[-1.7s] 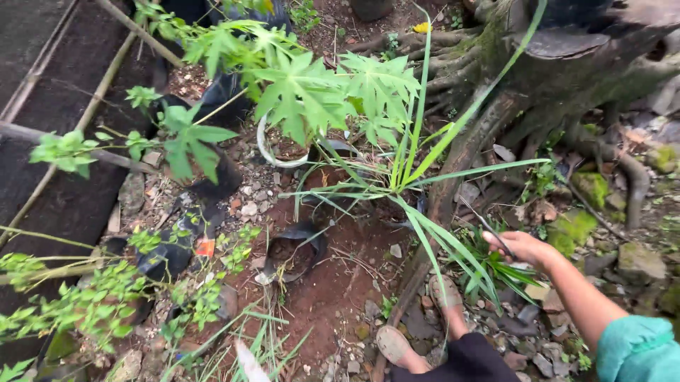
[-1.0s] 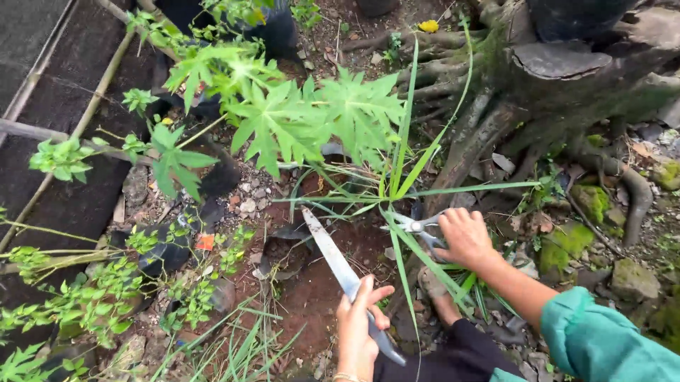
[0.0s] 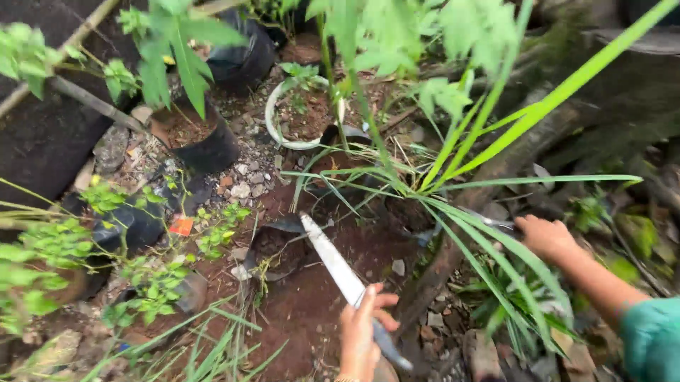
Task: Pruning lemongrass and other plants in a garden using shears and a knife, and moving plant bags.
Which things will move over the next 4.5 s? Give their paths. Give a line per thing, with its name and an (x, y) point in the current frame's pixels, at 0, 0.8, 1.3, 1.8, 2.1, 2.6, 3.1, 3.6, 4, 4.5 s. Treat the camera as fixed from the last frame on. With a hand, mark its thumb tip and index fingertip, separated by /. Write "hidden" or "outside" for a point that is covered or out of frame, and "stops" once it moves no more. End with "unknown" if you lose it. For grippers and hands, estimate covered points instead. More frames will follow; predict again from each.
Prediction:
grey-handled metal scissors: (497, 224) (483, 184) (507, 198) (471, 203) (464, 200) (448, 206) (432, 237) (394, 207) (390, 202) (385, 204)
long knife with black handle: (353, 289) (401, 246) (439, 254) (476, 262) stops
bunch of cut lemongrass leaves: hidden hidden hidden hidden hidden hidden hidden (328, 182) (334, 171) (334, 163)
left hand: (370, 286)/(383, 287) (412, 247)/(418, 257) (464, 245)/(442, 234) (450, 215)/(444, 225) (442, 221)/(422, 210) (444, 220)/(443, 220) (374, 205)/(375, 201) (370, 182)/(365, 182) (364, 167)/(367, 165) (358, 172)/(363, 173)
right hand: (493, 246)/(517, 231) (496, 208)/(513, 186) (513, 224)/(535, 204) (484, 224)/(500, 206) (481, 221)/(494, 204) (461, 227)/(478, 211) (431, 244)/(436, 254) (393, 215)/(395, 234) (391, 213)/(390, 232) (386, 210)/(381, 230)

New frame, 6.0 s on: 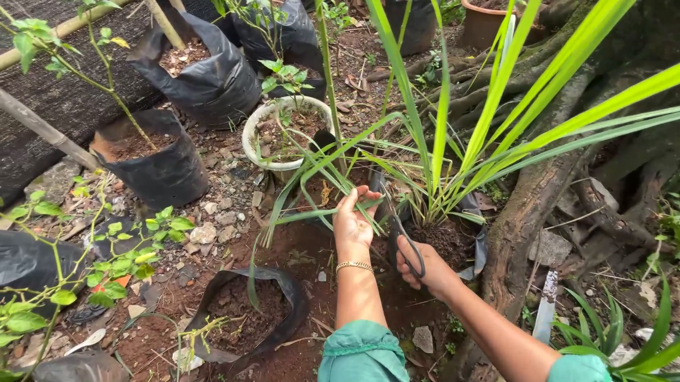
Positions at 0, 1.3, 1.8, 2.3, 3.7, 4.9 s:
grey-handled metal scissors: (394, 220) (415, 200) (403, 202) (404, 209) (396, 201) (400, 216)
bunch of cut lemongrass leaves: (331, 178) (336, 167) (321, 176) (319, 169) (318, 171) (350, 168)
left hand: (355, 189)/(366, 187) (381, 158)/(378, 158) (354, 173)/(358, 177) (357, 156)/(363, 153) (342, 182)/(350, 179) (388, 184)/(393, 191)
right hand: (399, 233)/(397, 261) (413, 214)/(408, 235) (392, 196)/(388, 222) (401, 227)/(405, 246) (396, 198)/(380, 233) (405, 225)/(399, 259)

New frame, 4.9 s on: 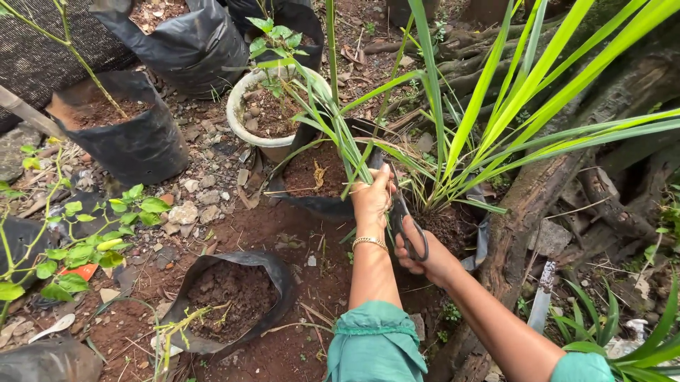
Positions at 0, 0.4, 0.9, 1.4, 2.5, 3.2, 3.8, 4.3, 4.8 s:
grey-handled metal scissors: (398, 202) (400, 206) (402, 190) (402, 175) (396, 200) (390, 257) (383, 218) (385, 216) (401, 210)
bunch of cut lemongrass leaves: (345, 146) (342, 146) (338, 148) (338, 144) (342, 142) (304, 148) (310, 151) (316, 151) (357, 143)
left hand: (386, 165)/(391, 173) (392, 187)/(387, 182) (382, 187)/(379, 176) (377, 184)/(376, 169) (381, 175)/(384, 184) (340, 183)/(337, 174) (344, 188)/(346, 182) (346, 191)/(350, 188) (389, 185)/(393, 186)
right hand: (404, 212)/(395, 247) (414, 211)/(393, 250) (407, 190)/(387, 227) (399, 181)/(390, 210) (409, 210)/(389, 246) (392, 261)/(385, 296) (372, 217)/(369, 243) (372, 208)/(368, 232) (393, 224)/(387, 246)

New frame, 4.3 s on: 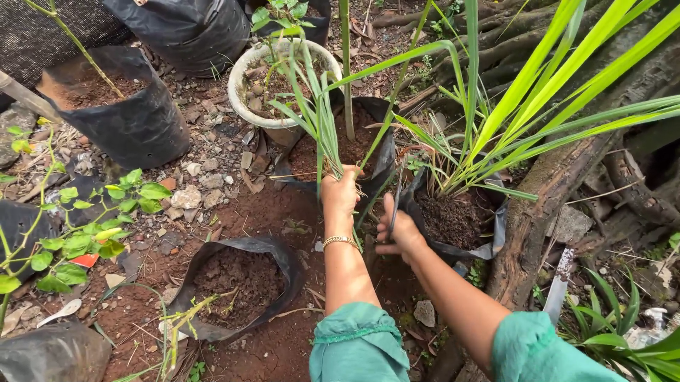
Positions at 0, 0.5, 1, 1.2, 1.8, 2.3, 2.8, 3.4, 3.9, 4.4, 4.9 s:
grey-handled metal scissors: (396, 202) (415, 196) (429, 219) (461, 270) (501, 214) (578, 187) (552, 190) (546, 252) (440, 186) (434, 162) (450, 223)
bunch of cut lemongrass leaves: (324, 133) (368, 125) (337, 130) (334, 132) (331, 157) (329, 167) (327, 162) (297, 151) (275, 159) (281, 154) (353, 136)
left hand: (356, 175)/(361, 172) (402, 170)/(407, 170) (373, 169)/(376, 168) (382, 172)/(378, 177) (382, 192)/(389, 195) (376, 205)/(393, 214) (376, 191)/(401, 205) (351, 185)/(371, 178) (332, 182)/(353, 167) (328, 179)/(344, 167) (405, 173)/(404, 157)
right hand: (384, 194)/(378, 219) (406, 211)/(399, 233) (429, 225)/(422, 263) (460, 282)/(465, 299) (493, 218)/(508, 256) (564, 188)/(551, 220) (546, 202)/(532, 221) (542, 260)/(531, 297) (441, 182)/(418, 228) (433, 178)/(434, 217) (449, 243)/(468, 265)

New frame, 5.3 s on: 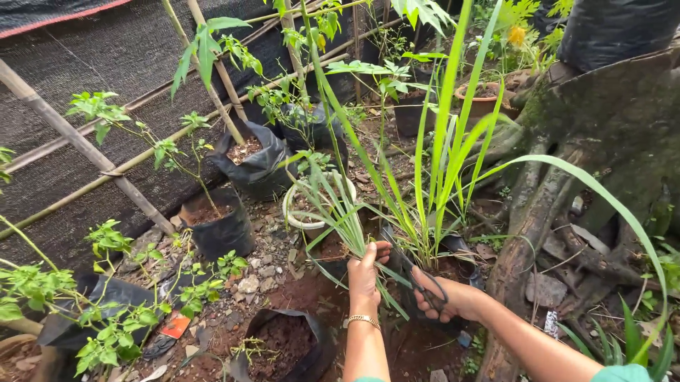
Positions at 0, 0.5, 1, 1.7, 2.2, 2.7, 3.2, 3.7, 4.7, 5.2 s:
grey-handled metal scissors: (410, 270) (424, 287) (549, 265) outside (604, 196) (481, 271) (387, 236) (380, 233) hidden hidden
bunch of cut lemongrass leaves: (348, 226) (328, 235) (351, 279) (604, 278) (592, 317) (592, 317) (592, 317) hidden hidden hidden
left hand: (373, 243)/(388, 245) (351, 259)/(362, 258) (396, 309)/(383, 292) (578, 310)/(592, 299) (564, 301)/(538, 285) (376, 243)/(372, 256) (356, 206)/(355, 200) (345, 225)/(350, 227) (370, 272)/(370, 274) (326, 304)/(324, 303)
right hand: (410, 266)/(422, 299) (434, 310)/(457, 313) (540, 275)/(563, 281) outside (599, 230)/(631, 245) (485, 290)/(500, 300) (392, 250)/(394, 280) (388, 247)/(404, 268) unknown

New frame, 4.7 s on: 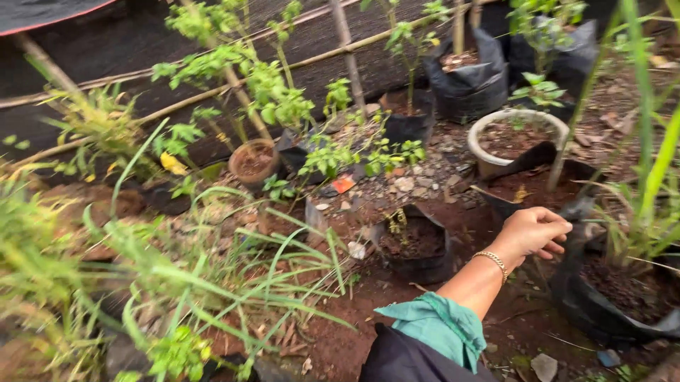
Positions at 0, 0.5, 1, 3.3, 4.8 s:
grey-handled metal scissors: hidden hidden (509, 272) (295, 228) hidden
left hand: (569, 226)/(566, 229) (493, 231)/(489, 230) (336, 308)/(330, 311) (308, 239)/(306, 253) unknown

